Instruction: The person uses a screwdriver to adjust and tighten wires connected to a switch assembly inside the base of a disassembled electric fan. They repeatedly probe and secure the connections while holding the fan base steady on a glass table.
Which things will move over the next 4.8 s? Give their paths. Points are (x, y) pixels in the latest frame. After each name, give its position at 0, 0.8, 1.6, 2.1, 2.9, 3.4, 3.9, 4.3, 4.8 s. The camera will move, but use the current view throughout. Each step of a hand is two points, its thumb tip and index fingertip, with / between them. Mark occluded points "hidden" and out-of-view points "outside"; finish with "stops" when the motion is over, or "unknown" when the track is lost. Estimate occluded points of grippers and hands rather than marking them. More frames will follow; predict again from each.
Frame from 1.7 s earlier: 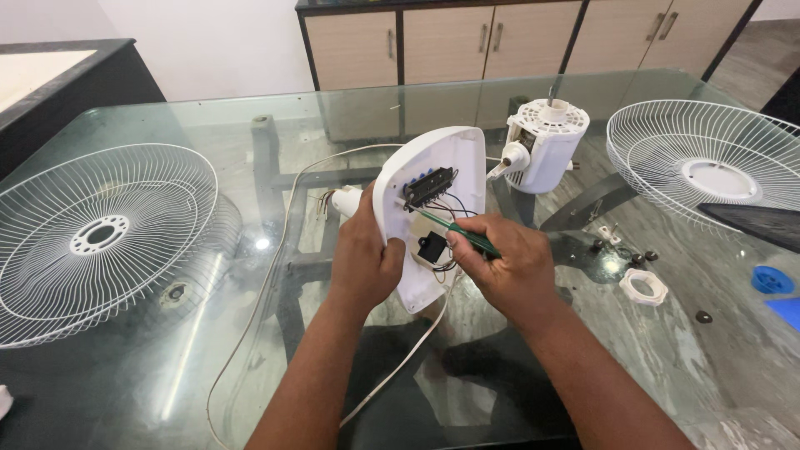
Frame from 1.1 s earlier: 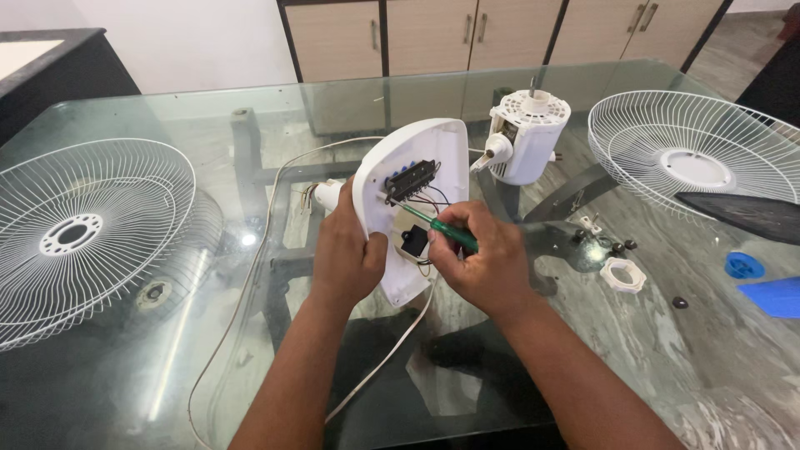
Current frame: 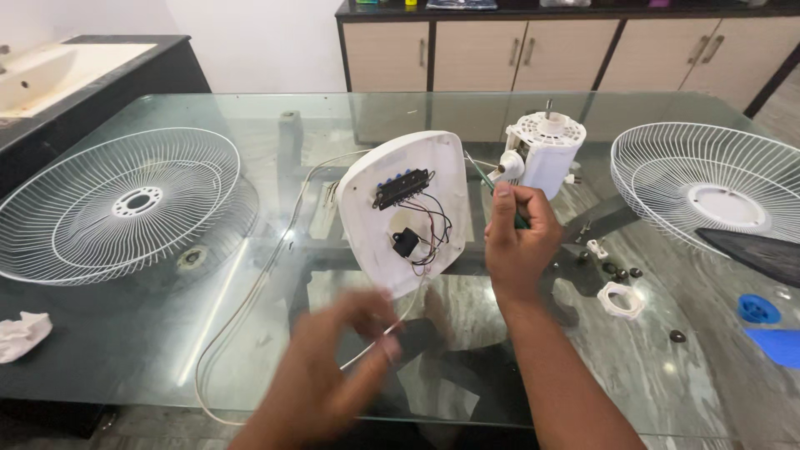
white fan base with switch assembly: (404, 212) (404, 212) (404, 212) (404, 212) (407, 197) (410, 206) (401, 209) stops
green-handled screwdriver: (496, 191) (507, 173) (520, 190) (500, 197) (584, 243) (577, 252) (569, 254) (533, 233) (469, 172)
left hand: (380, 355)/(375, 322) (453, 426)/(453, 416) (492, 446)/(499, 439) (386, 200)/(319, 163) (385, 220)/(391, 198) (374, 208)/(384, 203) (359, 204)/(367, 196) (353, 205)/(368, 182) (345, 203)/(363, 182)
right hand: (502, 186)/(497, 198) (497, 188)/(496, 167) (504, 195)/(499, 180) (465, 208)/(496, 176) (560, 264)/(569, 254) (562, 270)/(563, 262) (552, 266)/(557, 268) (509, 247)/(510, 241) (438, 178)/(442, 169)

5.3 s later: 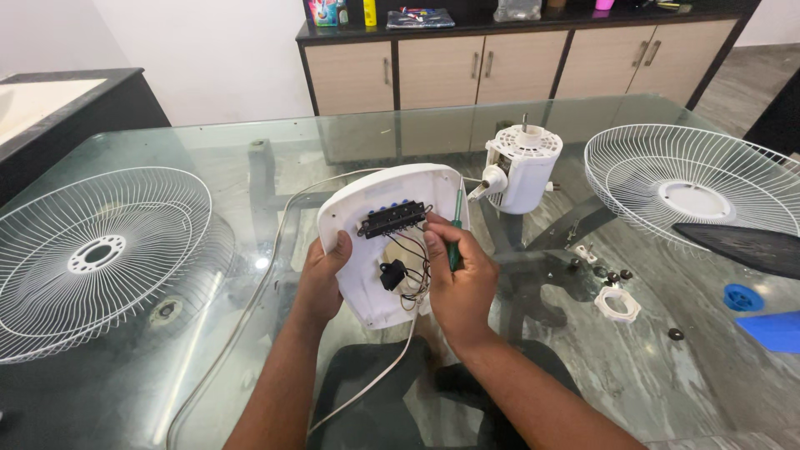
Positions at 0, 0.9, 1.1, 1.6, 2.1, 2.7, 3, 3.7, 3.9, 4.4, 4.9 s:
green-handled screwdriver: (456, 222) (455, 223) (462, 220) (473, 210) (470, 212) (478, 204) (476, 205) stops
left hand: (342, 233)/(364, 224) (371, 244)/(372, 233) (370, 246)/(372, 237) (378, 249)/(375, 240) (379, 250)/(378, 241) (377, 254)/(377, 240) (376, 252)/(376, 241) stops
right hand: (428, 233)/(430, 227) (425, 237)/(428, 230) (431, 229)/(435, 221) (440, 222)/(443, 215) (439, 222)/(442, 208) (442, 216)/(446, 203) (439, 218)/(442, 211) (437, 220)/(441, 216) (437, 221)/(441, 214) (440, 222)/(443, 215) (439, 221)/(440, 209)

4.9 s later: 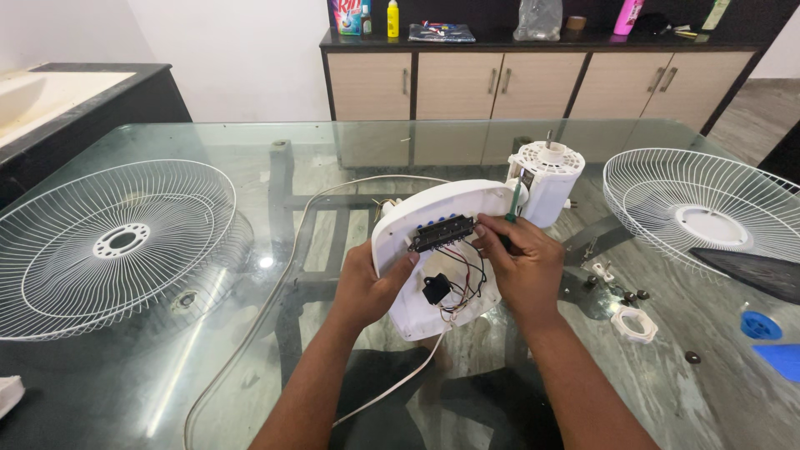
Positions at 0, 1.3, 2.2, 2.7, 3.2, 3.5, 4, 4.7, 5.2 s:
white fan base with switch assembly: (439, 255) (439, 251) (424, 239) stops
green-handled screwdriver: (511, 215) (511, 217) (497, 227) (499, 233) (498, 234) (501, 230) stops
left hand: (413, 257)/(410, 249) (412, 253)/(409, 240) (396, 242)/(392, 234) (397, 242)/(393, 236) (401, 244)/(397, 235) (401, 244)/(397, 237) stops
right hand: (479, 227)/(480, 216) (476, 226)/(483, 209) (498, 233)/(501, 218) (497, 233)/(502, 226) (497, 234)/(502, 226) (499, 229)/(510, 227) (497, 237)/(505, 229) (499, 240)/(514, 227) (499, 229)/(510, 226)

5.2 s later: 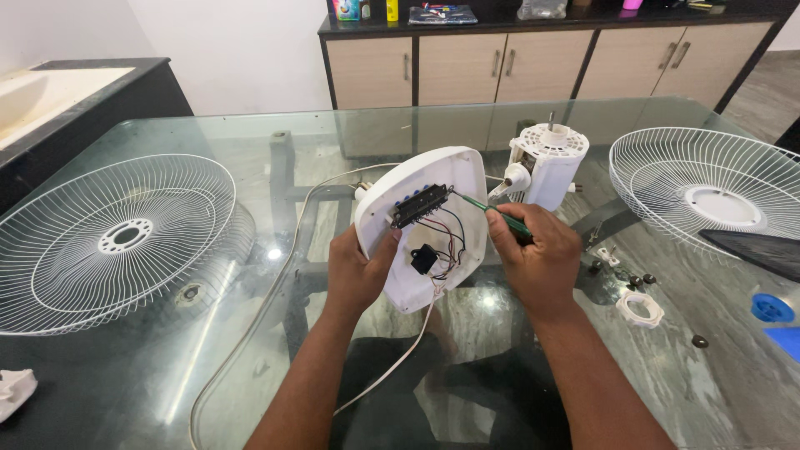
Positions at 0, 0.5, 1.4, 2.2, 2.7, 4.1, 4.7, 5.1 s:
right hand: (490, 214)/(502, 211) (489, 218)/(500, 209) (489, 217)/(498, 215) (490, 224)/(498, 219) (494, 217)/(484, 227) (486, 224)/(488, 212) (481, 225)/(484, 212) (480, 228)/(483, 212)

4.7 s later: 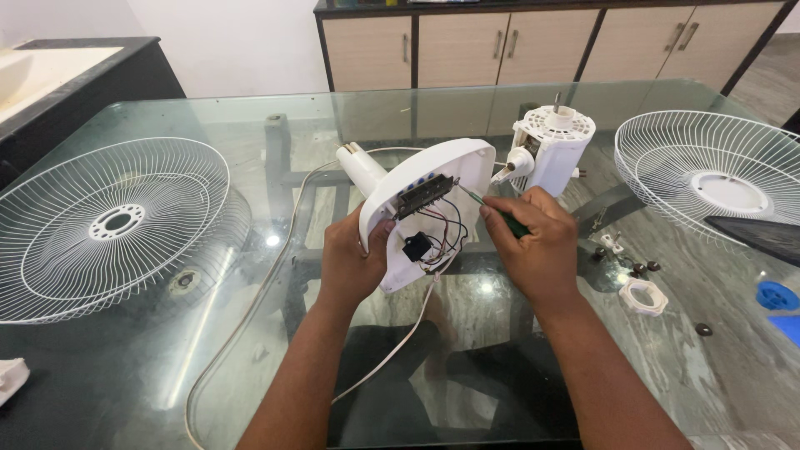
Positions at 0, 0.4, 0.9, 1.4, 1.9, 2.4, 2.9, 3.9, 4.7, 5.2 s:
right hand: (485, 210)/(487, 196) (483, 212)/(487, 195) (486, 207)/(485, 200) (487, 215)/(498, 209) (493, 211)/(481, 215) (492, 211)/(498, 206) (493, 211)/(498, 211) (493, 215)/(495, 213) (497, 202)/(498, 203) (495, 223)/(505, 212)

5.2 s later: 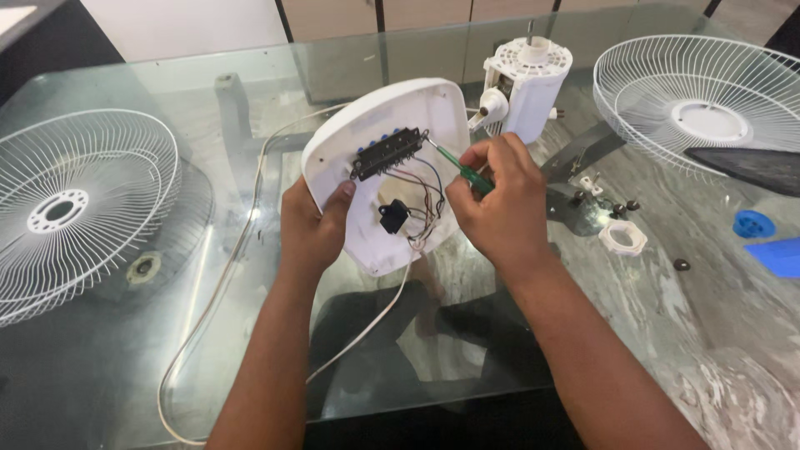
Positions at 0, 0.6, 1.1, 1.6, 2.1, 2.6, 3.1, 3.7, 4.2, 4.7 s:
white fan base with switch assembly: (386, 172) (386, 176) (384, 174) (382, 175) (382, 170) (390, 181) (394, 184) stops
green-handled screwdriver: (461, 167) (463, 164) (451, 179) (463, 184) (461, 178) (463, 173) (475, 163) (473, 160) (481, 163) (471, 166)
left hand: (347, 185)/(344, 171) (348, 184)/(348, 177) (346, 182)/(347, 180) (347, 186)/(350, 185) (347, 182)/(346, 192) (359, 195)/(355, 182) (361, 203)/(360, 187) (352, 220)/(359, 194) stops
right hand: (460, 178)/(470, 164) (458, 161)/(467, 154) (444, 178)/(455, 173) (449, 184)/(453, 173) (458, 180)/(457, 172) (461, 176)/(468, 161) (467, 165)/(473, 152) (463, 160)/(469, 148) (472, 157)/(484, 154) (464, 157)/(476, 162)

